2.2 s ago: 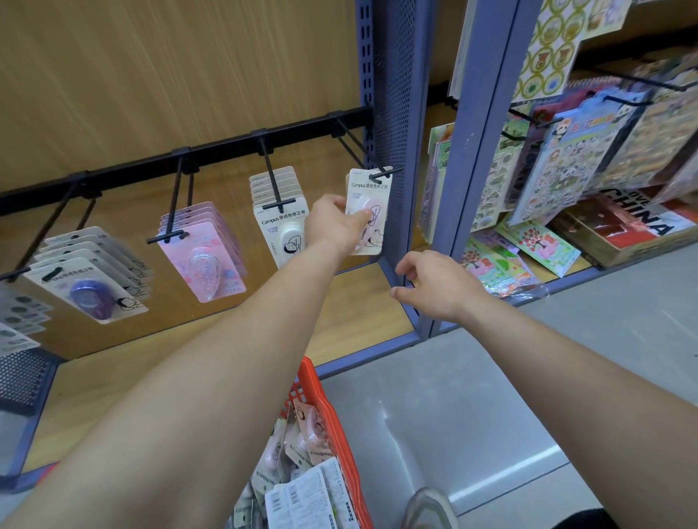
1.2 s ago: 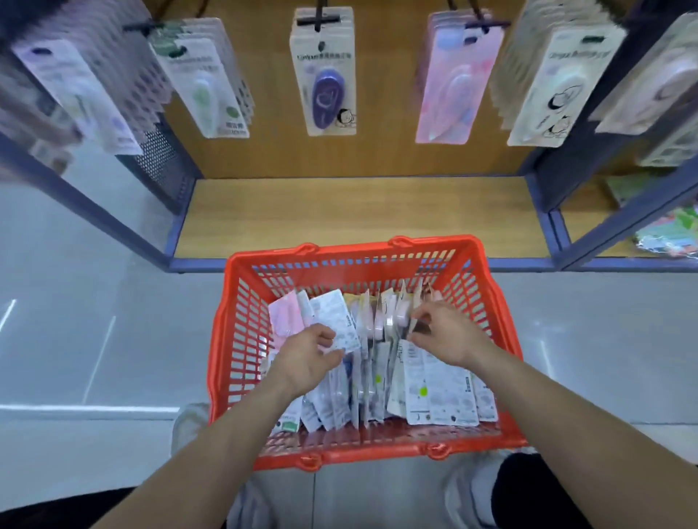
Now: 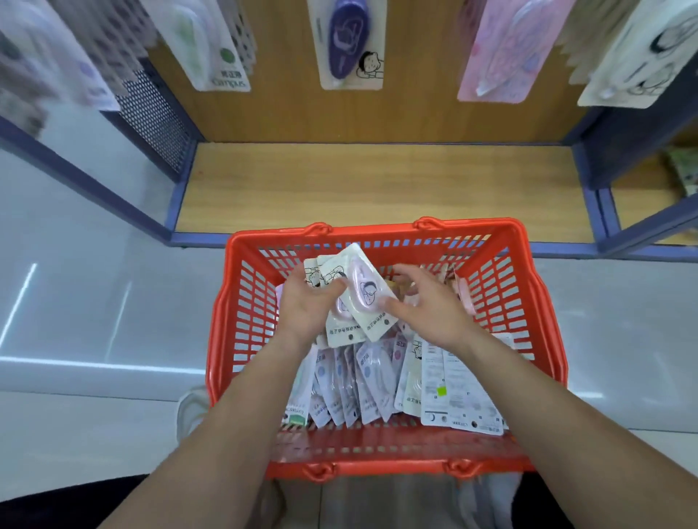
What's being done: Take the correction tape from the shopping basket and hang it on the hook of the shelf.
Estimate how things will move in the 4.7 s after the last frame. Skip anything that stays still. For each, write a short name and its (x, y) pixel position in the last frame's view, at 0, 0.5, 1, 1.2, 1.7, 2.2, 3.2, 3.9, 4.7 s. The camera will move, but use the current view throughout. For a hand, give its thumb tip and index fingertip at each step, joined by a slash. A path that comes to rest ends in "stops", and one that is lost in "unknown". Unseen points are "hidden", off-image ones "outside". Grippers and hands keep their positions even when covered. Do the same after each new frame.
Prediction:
pink correction tape pack: (366, 290) (337, 282) (384, 291) (384, 264) (369, 208) (364, 231) (352, 219) (447, 192) outside
pink correction tape pack: (316, 279) (250, 283) (254, 259) (272, 292) (323, 297) (376, 318) (427, 232) (381, 147) hidden
pink correction tape pack: (339, 305) (290, 311) (307, 289) (317, 279) (312, 251) (358, 292) hidden hidden (562, 152)
left hand: (343, 284)/(334, 272) (330, 295)/(308, 257) (352, 308)/(309, 231) (340, 247)/(325, 222) (311, 210)/(262, 185) (352, 257)/(342, 238) (368, 225)/(347, 201) (427, 186)/(393, 169) (602, 147)/(543, 91)
right hand: (376, 297)/(389, 266) (335, 293)/(338, 265) (373, 306)/(367, 268) (370, 286)/(361, 250) (361, 245)/(369, 218) (387, 242)/(405, 189) (363, 277)/(387, 165) (433, 235)/(438, 166) outside

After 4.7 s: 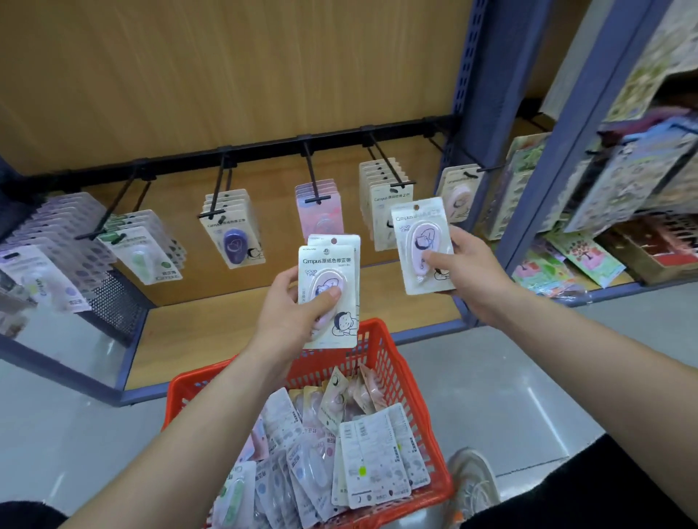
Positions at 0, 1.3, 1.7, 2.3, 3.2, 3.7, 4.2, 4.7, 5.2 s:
pink correction tape pack: (423, 245) (468, 194) hidden hidden hidden hidden hidden hidden hidden
pink correction tape pack: hidden (437, 240) (473, 210) (476, 210) hidden hidden hidden hidden hidden
pink correction tape pack: (329, 292) (404, 255) (401, 256) (403, 251) (461, 211) stops
pink correction tape pack: hidden hidden hidden hidden hidden hidden (336, 394) (336, 394) (316, 391)
left hand: (338, 290)/(316, 268) (421, 247)/(413, 239) (411, 253)/(410, 243) (414, 247)/(407, 237) (473, 207)/(463, 197) (450, 237)/(431, 227) (298, 414)/(289, 401) (312, 417)/(305, 409) (305, 399)/(305, 390)
right hand: (423, 256)/(417, 234) (436, 242)/(440, 232) (479, 210)/(479, 193) (488, 210)/(491, 191) (483, 239)/(485, 233) (461, 256)/(463, 248) (379, 377)/(381, 368) (361, 415)/(365, 399) (343, 393)/(345, 386)

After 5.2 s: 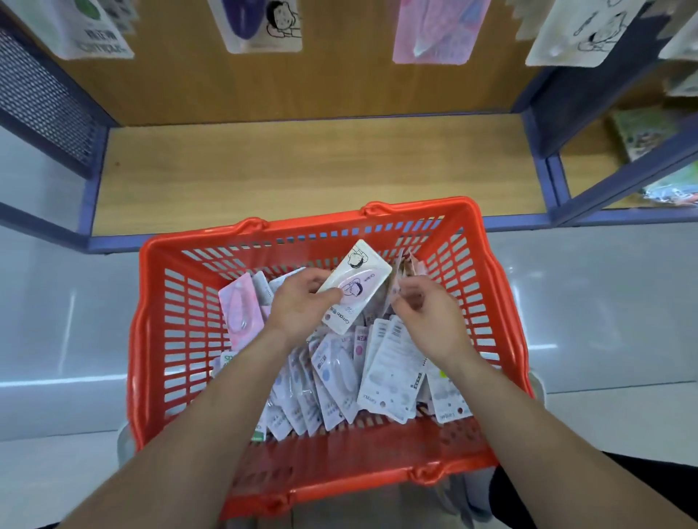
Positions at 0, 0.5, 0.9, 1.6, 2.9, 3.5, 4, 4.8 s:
pink correction tape pack: (353, 286) (438, 318) (446, 362) (373, 310) (393, 429) (530, 269) outside outside
pink correction tape pack: hidden hidden (401, 293) (332, 290) hidden (427, 280) outside outside
pink correction tape pack: hidden hidden hidden hidden hidden (381, 224) (623, 66) (635, 44)
left hand: (338, 293)/(338, 282) (374, 282)/(372, 276) (382, 290)/(373, 272) (307, 306)/(313, 271) (375, 372)/(323, 271) (452, 274)/(389, 193) (673, 159)/(630, 47) (678, 90)/(658, 9)
right hand: (393, 295)/(395, 286) (440, 311)/(448, 310) (448, 351)/(456, 347) (379, 304)/(377, 302) (375, 457)/(372, 351) (496, 260)/(487, 241) outside outside

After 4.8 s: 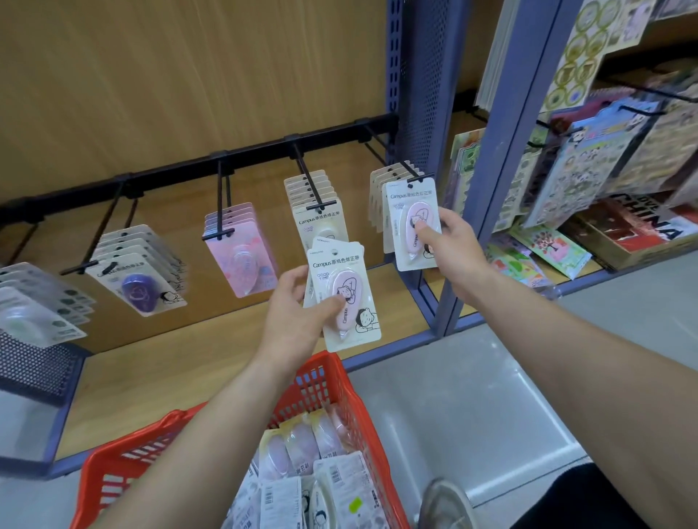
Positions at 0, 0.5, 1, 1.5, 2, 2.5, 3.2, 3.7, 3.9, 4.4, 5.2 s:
pink correction tape pack: (416, 224) (403, 213) (404, 197) hidden hidden hidden hidden hidden hidden hidden hidden
pink correction tape pack: (345, 298) (337, 290) (388, 257) (412, 221) (417, 203) hidden hidden hidden hidden hidden hidden
pink correction tape pack: (314, 286) (307, 278) (332, 278) (339, 270) (394, 240) (402, 222) (398, 215) (409, 216) stops
left hand: (341, 299)/(319, 270) (335, 292)/(311, 266) (338, 282)/(317, 264) (340, 279)/(326, 257) (395, 247)/(381, 231) (404, 228)/(388, 215) (404, 219)/(393, 214) (321, 401)/(317, 382) (282, 468)/(274, 453) (347, 419)/(329, 416) (298, 443)/(288, 435)
right hand: (419, 220)/(416, 209) (404, 226)/(430, 213) (392, 264)/(398, 251) (419, 222)/(421, 204) (422, 260)/(434, 243) (426, 266)/(433, 252) (425, 278)/(432, 264) (363, 355)/(372, 330) (344, 415)/(359, 382) (352, 433)/(359, 422) (353, 435)/(362, 429)

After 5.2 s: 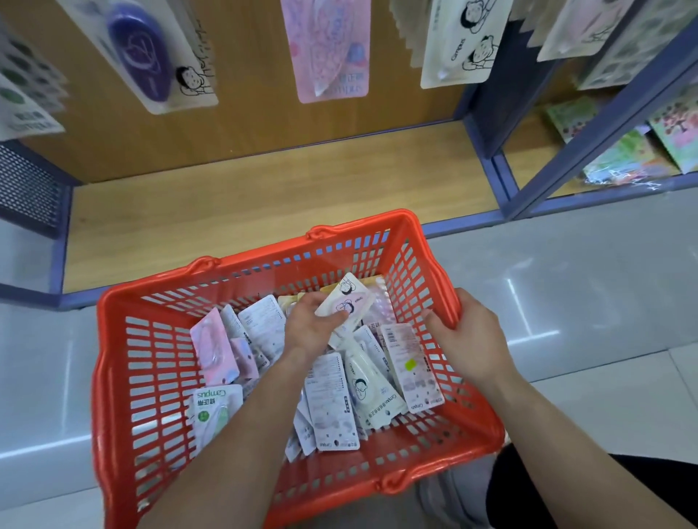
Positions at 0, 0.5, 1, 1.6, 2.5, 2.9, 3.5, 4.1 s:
pink correction tape pack: (344, 308) (309, 340) (268, 389) (273, 379) (274, 367) (255, 353) (280, 365) (287, 357)
green correction tape pack: (330, 401) (330, 401) (330, 401) (326, 405) (306, 369) (287, 361) (297, 355) (308, 349)
left hand: (345, 310)/(333, 300) (308, 349)/(293, 339) (275, 406)/(260, 386) (281, 390)/(261, 378) (278, 367)/(278, 356) (259, 354)/(258, 346) (283, 371)/(287, 353) (289, 362)/(292, 342)
right hand: (427, 311)/(435, 306) (439, 310)/(457, 292) (403, 337)/(424, 296) (326, 378)/(338, 347) (306, 343)/(320, 341) (325, 341)/(331, 311) (300, 345)/(298, 346) (298, 338)/(291, 333)

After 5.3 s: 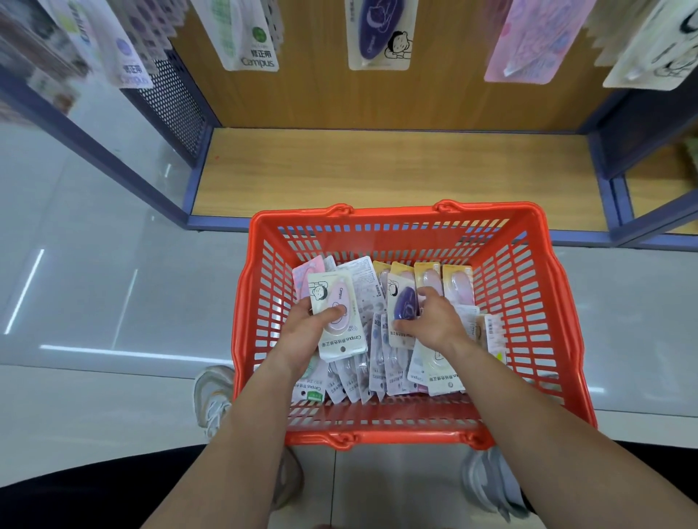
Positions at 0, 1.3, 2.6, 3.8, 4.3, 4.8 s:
pink correction tape pack: (337, 314) (402, 289) (418, 205) outside outside outside
green correction tape pack: hidden (443, 299) (485, 158) (552, 131) outside outside
left hand: (343, 312)/(340, 300) (416, 289)/(380, 246) (425, 242)/(389, 201) (555, 137)/(536, 99) outside/(675, 76) outside/(677, 58)
right hand: (391, 326)/(415, 292) (396, 319)/(408, 271) (448, 182)/(456, 162) outside outside outside

